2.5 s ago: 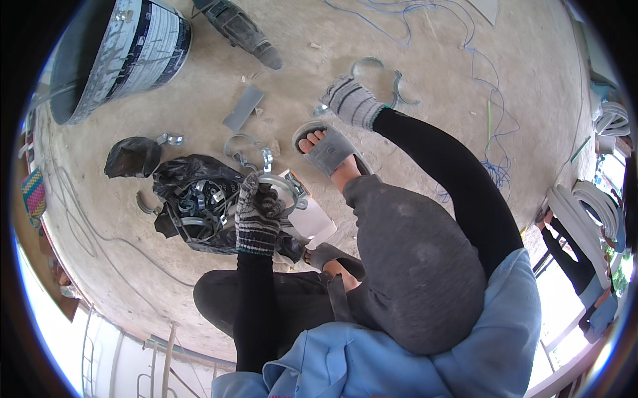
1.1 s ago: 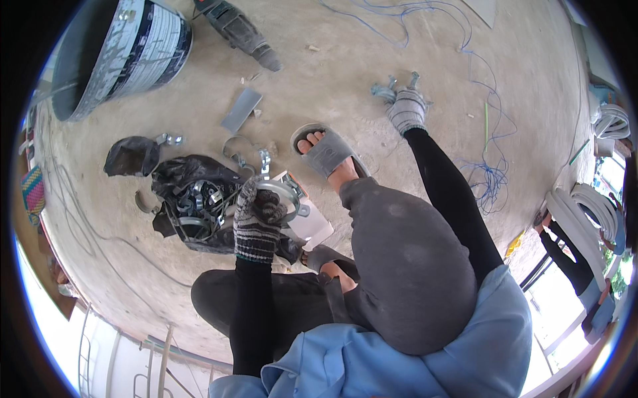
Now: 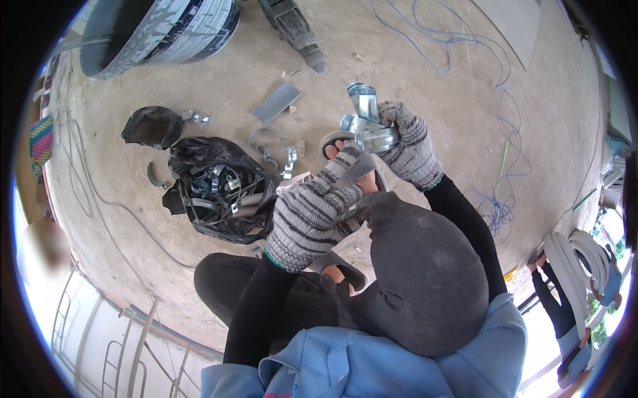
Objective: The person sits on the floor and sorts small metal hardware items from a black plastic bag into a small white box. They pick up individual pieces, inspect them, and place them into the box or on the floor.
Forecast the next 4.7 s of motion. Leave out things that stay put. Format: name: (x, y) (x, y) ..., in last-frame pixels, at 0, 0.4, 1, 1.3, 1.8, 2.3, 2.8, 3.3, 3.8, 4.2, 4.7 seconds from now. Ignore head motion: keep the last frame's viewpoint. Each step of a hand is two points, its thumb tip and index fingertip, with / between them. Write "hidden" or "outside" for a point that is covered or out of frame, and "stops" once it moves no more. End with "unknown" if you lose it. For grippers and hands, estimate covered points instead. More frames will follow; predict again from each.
large black plastic bag of hardware: (221, 189) (221, 189) (221, 189) (221, 189) (221, 189) (221, 189) (221, 189) (221, 189) (208, 197) (204, 208) (205, 208)
stack of curved metal pipe clamps: (357, 169) (304, 177) outside outside hidden hidden hidden hidden hidden hidden hidden
bunch of shiny metal pipe clamps: (367, 119) (357, 218) hidden hidden hidden hidden hidden hidden hidden hidden hidden
left hand: (359, 218)/(355, 194) (346, 289)/(335, 266) outside outside outside outside outside (235, 260)/(224, 242) (221, 251)/(213, 242) (291, 218)/(288, 210) (272, 162)/(268, 162)
right hand: (367, 145)/(376, 119) (356, 219)/(344, 187) unknown

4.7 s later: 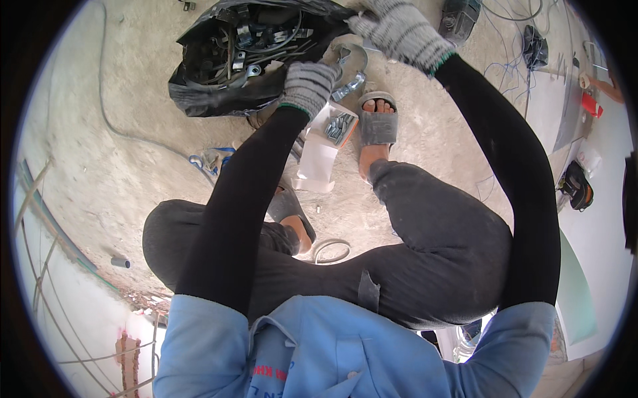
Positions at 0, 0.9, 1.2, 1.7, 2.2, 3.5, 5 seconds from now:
small white cardboard box: (327, 141) (364, 87) (351, 75) (351, 77) (350, 75) (377, 58) (377, 58)
left hand: (330, 75)/(324, 72) (361, 61)/(354, 45) (321, 82)/(315, 74) (317, 77)/(314, 71) (314, 66)/(320, 64) (296, 73)/(310, 78) (289, 73)/(309, 72)
right hand: (356, 26)/(351, 17) (377, 76)/(383, 67) (362, 79)/(360, 67) (342, 85)/(338, 78) (348, 88)/(347, 82) (333, 76)/(334, 69) (342, 85)/(340, 84)

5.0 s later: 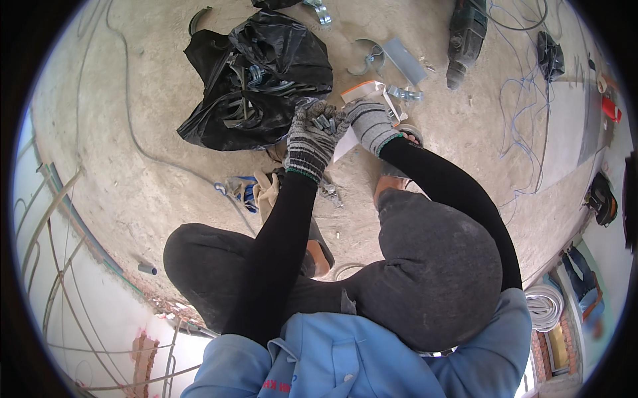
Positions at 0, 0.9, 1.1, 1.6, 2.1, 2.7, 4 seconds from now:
small white cardboard box: (357, 101) (357, 101) (357, 101) (357, 101) (348, 116) (359, 116) (359, 116)
handful of small metal bolts: (323, 121) (321, 124) (322, 127) (318, 135) (317, 134) hidden hidden
left hand: (300, 108)/(318, 107) (300, 110)/(321, 106) (304, 108)/(319, 109) (302, 108)/(305, 125) (299, 108)/(304, 123) (321, 109)/(337, 109) (240, 100)/(253, 109)
right hand: (353, 116)/(352, 114) (357, 118)/(358, 110) (336, 131)/(336, 119) (362, 121)/(361, 113) (358, 131)/(355, 128) (338, 141)/(330, 118) (256, 118)/(261, 109)

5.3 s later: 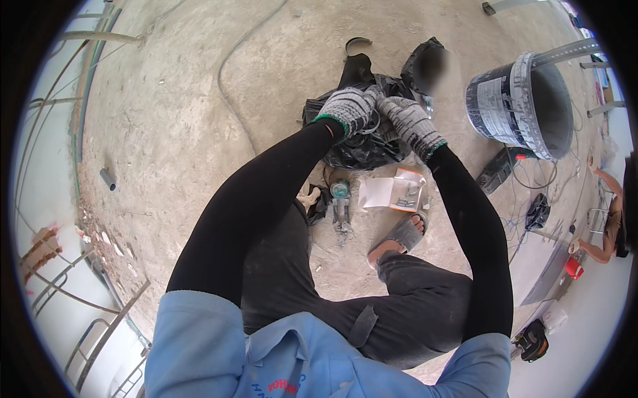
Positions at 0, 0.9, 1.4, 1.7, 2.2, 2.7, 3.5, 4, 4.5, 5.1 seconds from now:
left hand: (372, 112)/(369, 97) (372, 114)/(368, 96) (372, 113)/(369, 97) (369, 112)/(368, 97) (370, 106)/(370, 97) (370, 107)/(369, 100) (372, 117)/(376, 94) (382, 97)/(371, 100) (380, 101)/(376, 98) (375, 112)/(382, 95)
right hand: (378, 103)/(376, 109) (382, 100)/(374, 107) (383, 100)/(374, 106) (379, 105)/(373, 106) (383, 104)/(377, 105) (382, 105)/(380, 103) (389, 103)/(388, 96) (387, 102)/(386, 97) (391, 99)/(387, 94) (394, 109)/(395, 95)

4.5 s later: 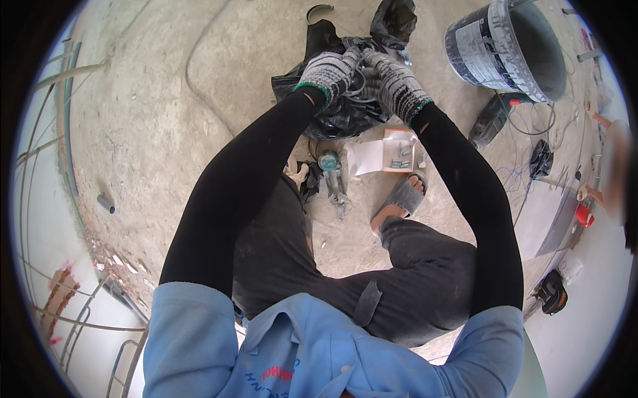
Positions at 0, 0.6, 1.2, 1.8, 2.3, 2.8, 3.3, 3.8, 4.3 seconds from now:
handful of small metal bolts: hidden hidden hidden hidden (352, 88) outside hidden hidden hidden
left hand: (351, 62)/(347, 60) (348, 75)/(353, 57) (346, 79)/(355, 54) (342, 84)/(353, 57) (353, 58)/(368, 69) outside (144, 391)/(156, 392) outside outside
right hand: (362, 58)/(358, 54) (366, 67)/(366, 54) (369, 64)/(363, 59) (377, 71)/(374, 56) (409, 81)/(405, 55) unknown

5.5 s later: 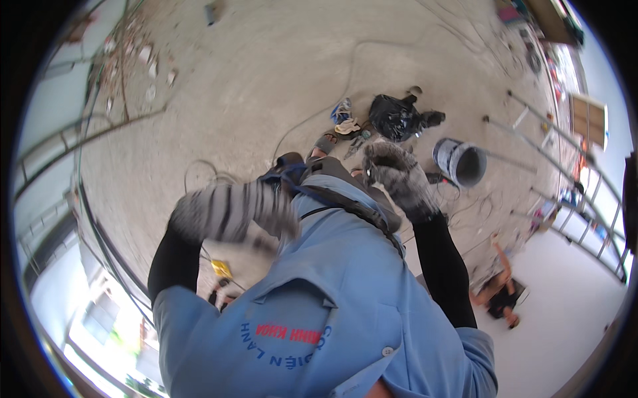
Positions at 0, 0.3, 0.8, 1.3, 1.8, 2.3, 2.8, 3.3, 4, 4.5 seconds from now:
small black plastic bag: (432, 119) (432, 119) (432, 119) (432, 119) (438, 123) (436, 123) (433, 124) (435, 115) (440, 117) (437, 106)
curved metal pipe clamp half: (416, 91) (416, 91) (416, 91) (416, 91) (416, 91) (424, 101) (435, 143) (406, 156) (438, 134) (438, 134)
left hand: (283, 201)/(285, 195) (369, 241)/(371, 232) (468, 273)/(459, 262) (534, 80)/(531, 83) (431, 89)/(427, 79) (427, 98)/(426, 100) (445, 120)/(448, 121) (443, 104)/(443, 105) (441, 105)/(440, 108) (440, 97)/(442, 99)
right hand: (377, 170)/(370, 156) (456, 376)/(459, 372) (526, 341)/(542, 324) (440, 141)/(438, 137) (433, 121)/(432, 127) (423, 104)/(426, 105) (431, 136)/(432, 134) (404, 156)/(400, 157) (438, 114)/(440, 117) (430, 105)/(432, 108)

